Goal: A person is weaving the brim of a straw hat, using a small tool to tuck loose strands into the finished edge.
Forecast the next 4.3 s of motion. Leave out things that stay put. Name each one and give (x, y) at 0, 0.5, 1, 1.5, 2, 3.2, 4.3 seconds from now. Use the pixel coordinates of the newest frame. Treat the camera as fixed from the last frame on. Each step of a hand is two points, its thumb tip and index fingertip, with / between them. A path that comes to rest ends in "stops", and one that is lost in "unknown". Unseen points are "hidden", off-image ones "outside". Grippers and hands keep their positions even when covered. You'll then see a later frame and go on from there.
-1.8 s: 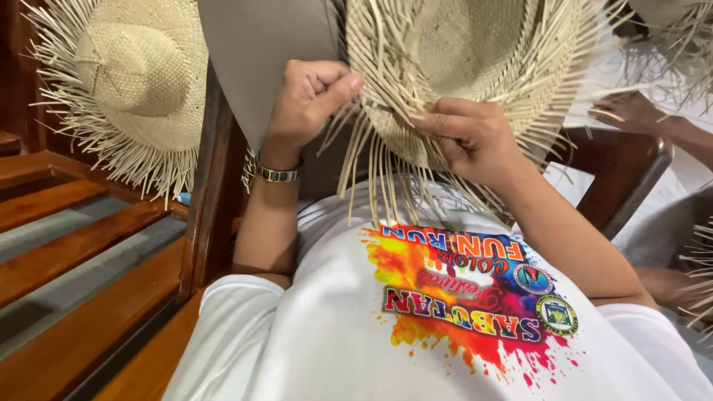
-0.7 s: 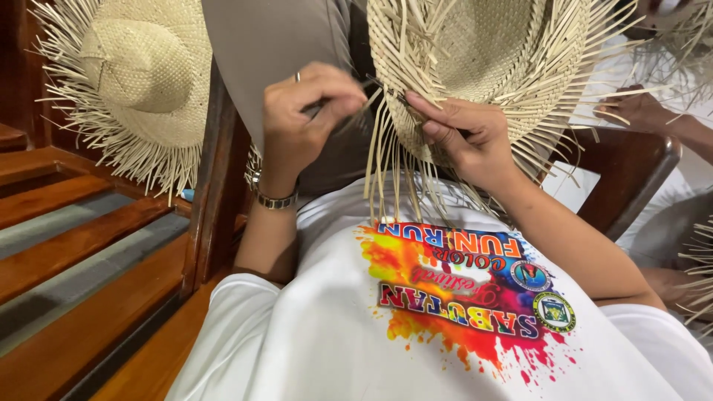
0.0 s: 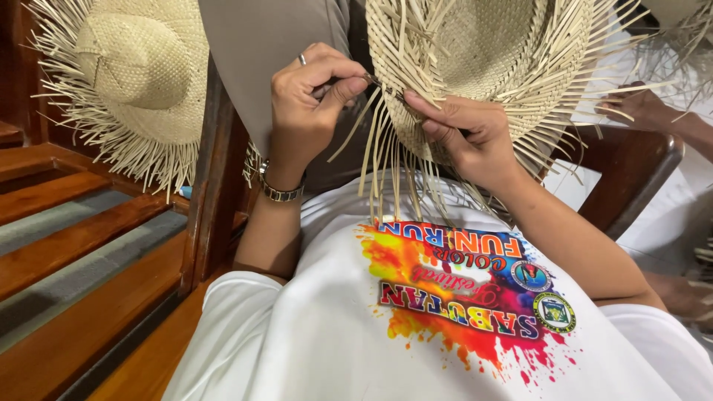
fringed straw hat: (477, 62) (478, 61) (471, 64) (473, 63) (483, 64) (461, 60) (473, 23)
small wooden-handled metal weaving tool: (403, 98) (403, 100) (406, 107) (421, 127) (432, 132) (463, 148) (404, 70)
left hand: (368, 76)/(366, 83) (352, 73)/(338, 74) (373, 91)/(378, 95) (377, 100)/(380, 106) (386, 108)/(391, 111) (360, 92)/(365, 92) (346, 41)/(364, 35)
right hand: (421, 123)/(411, 99) (423, 124)/(411, 99) (423, 123)/(415, 111) (444, 143)/(436, 123) (457, 157)/(446, 140) (478, 140)/(480, 141) (422, 120)/(400, 74)

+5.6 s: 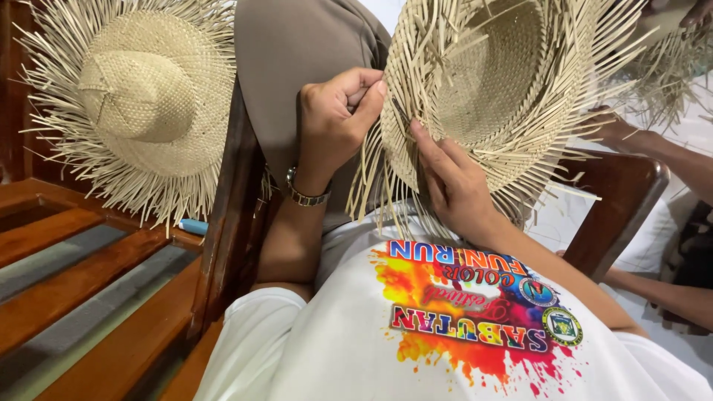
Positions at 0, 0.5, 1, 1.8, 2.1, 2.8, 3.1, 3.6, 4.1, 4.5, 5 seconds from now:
small wooden-handled metal weaving tool: (414, 125) (410, 113) (412, 123) (439, 130) (434, 135) (434, 138) stops
left hand: (383, 83)/(385, 100) (385, 85)/(393, 84) (389, 85)/(393, 84) (390, 88)/(394, 95) (395, 97)/(394, 103) (395, 113)/(399, 81) (393, 109)/(395, 75) (395, 105)/(400, 84) (396, 102)/(405, 79) (394, 103)/(401, 74) (398, 103)/(405, 73)
right hand: (430, 160)/(418, 127) (426, 154)/(418, 116) (428, 151)/(415, 111) (445, 153)/(442, 123) (419, 136)/(447, 159) (439, 164)/(440, 132) (437, 168)/(434, 135) (440, 172)/(433, 139) (440, 164)/(432, 131) stops

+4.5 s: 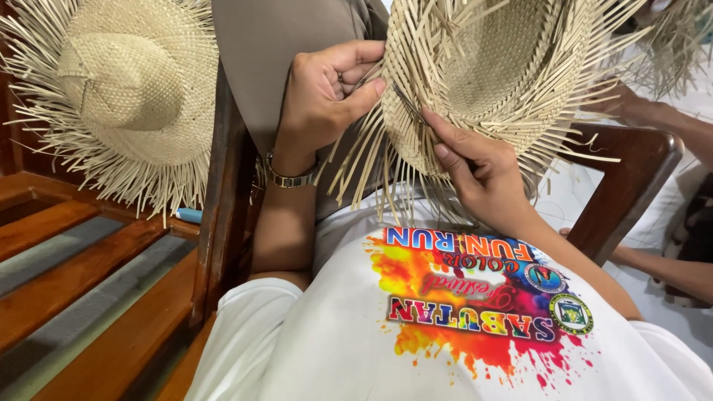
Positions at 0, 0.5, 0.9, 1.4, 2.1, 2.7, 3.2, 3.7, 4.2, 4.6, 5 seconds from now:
small wooden-handled metal weaving tool: (424, 118) (425, 119) (421, 120) (422, 120) (426, 120) (421, 122) (418, 115) (413, 112) stops
left hand: (386, 81)/(392, 49) (389, 81)/(396, 48) (384, 85)/(395, 56) (386, 84)/(392, 53) (389, 81)/(397, 56) (386, 87)/(395, 56) (384, 86)/(392, 67) (385, 80)/(385, 74) stops
right hand: (438, 149)/(429, 113) (440, 148)/(429, 115) (436, 145)/(428, 114) (439, 151)/(429, 115) (442, 152)/(431, 117) (437, 146)/(429, 118) (434, 138)/(425, 114) (431, 151)/(420, 112) (423, 142)/(415, 112) (428, 157)/(418, 117) (424, 152)/(416, 113)

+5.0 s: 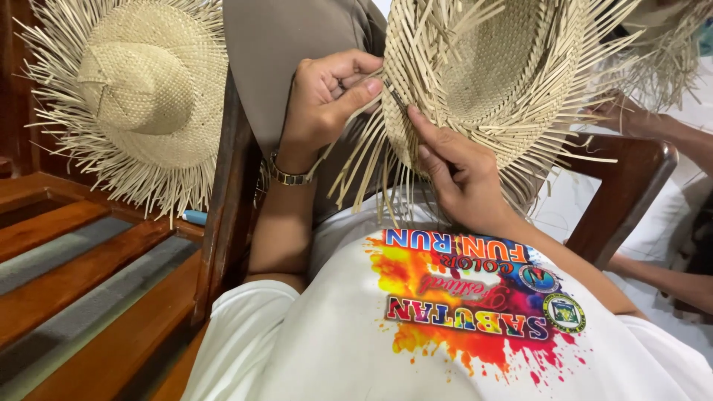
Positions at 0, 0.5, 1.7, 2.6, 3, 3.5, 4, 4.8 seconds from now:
fringed straw hat: (486, 71) (499, 69) (505, 68) (497, 59) (494, 63) (490, 67) stops
small wooden-handled metal weaving tool: (407, 111) (416, 111) (415, 115) (418, 114) (417, 121) (417, 123) (417, 123) (413, 126)
left hand: (382, 82)/(386, 77) (396, 95)/(408, 91) (386, 115)/(396, 122) (393, 126)/(413, 143) (379, 83)/(374, 75) (380, 86)/(379, 88) (380, 85)/(378, 86) (386, 102)/(387, 104)
right hand: (422, 151)/(414, 112) (423, 143)/(418, 117) (433, 139)/(422, 114) (435, 139)/(430, 112) (434, 144)/(426, 118) (431, 146)/(425, 124) (430, 146)/(425, 124) (423, 142)/(423, 121)

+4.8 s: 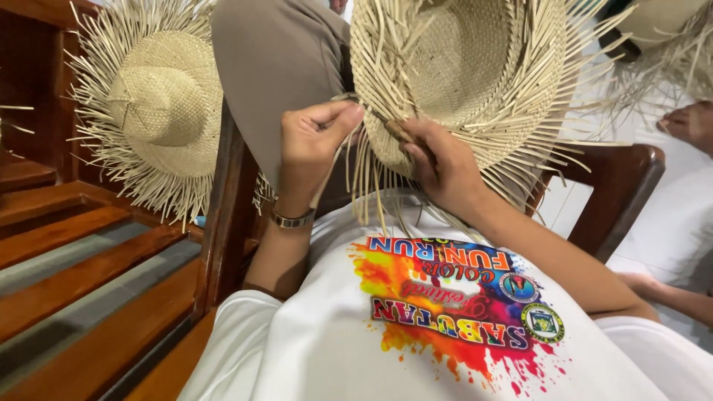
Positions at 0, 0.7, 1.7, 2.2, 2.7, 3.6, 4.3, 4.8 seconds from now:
fringed straw hat: (457, 69) (455, 63) (448, 58) (449, 58) (457, 76) (460, 80) (447, 79) (452, 72)
small wooden-handled metal weaving tool: (390, 127) (398, 117) (440, 159) (483, 88) (443, 117) (448, 99) (463, 83) (384, 126)
left hand: (358, 103)/(362, 105) (351, 95)/(355, 96) (339, 95)/(343, 91) (336, 96)/(340, 92) (347, 69)/(350, 75) (364, 44)/(347, 69) (356, 104)/(331, 117) (349, 101)/(336, 112)
right hand: (402, 142)/(399, 122) (427, 153)/(401, 123) (452, 172)/(443, 185) (463, 102)/(469, 99) (454, 142)/(457, 126) (445, 120)/(455, 126) (458, 100)/(457, 104) (413, 155)/(391, 126)

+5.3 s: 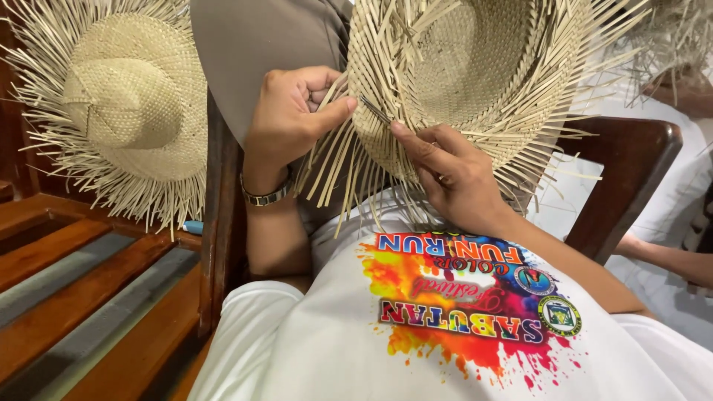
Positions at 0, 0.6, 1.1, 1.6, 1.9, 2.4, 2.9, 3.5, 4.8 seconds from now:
fringed straw hat: (468, 69) (464, 66) (457, 66) (455, 65) (456, 68) (455, 73) (461, 76) (477, 71) (490, 87)
small wooden-handled metal weaving tool: (391, 125) (389, 122) (382, 120) (379, 110) (377, 109) (380, 116) (381, 115) (396, 114) (408, 124)
left hand: (355, 98)/(347, 109) (354, 92)/(342, 110) (348, 95)/(337, 113) (350, 85)/(317, 112) (350, 85)/(324, 112) (352, 90)/(320, 118) (349, 92)/(334, 117) (316, 101)/(334, 86) (380, 102)/(377, 101)
right hand: (420, 160)/(397, 130) (415, 150)/(396, 128) (397, 148)/(387, 127) (405, 145)/(387, 120) (406, 146)/(385, 115) (406, 154)/(384, 124) (400, 142)/(385, 121) (410, 145)/(405, 117) (425, 150)/(420, 130)

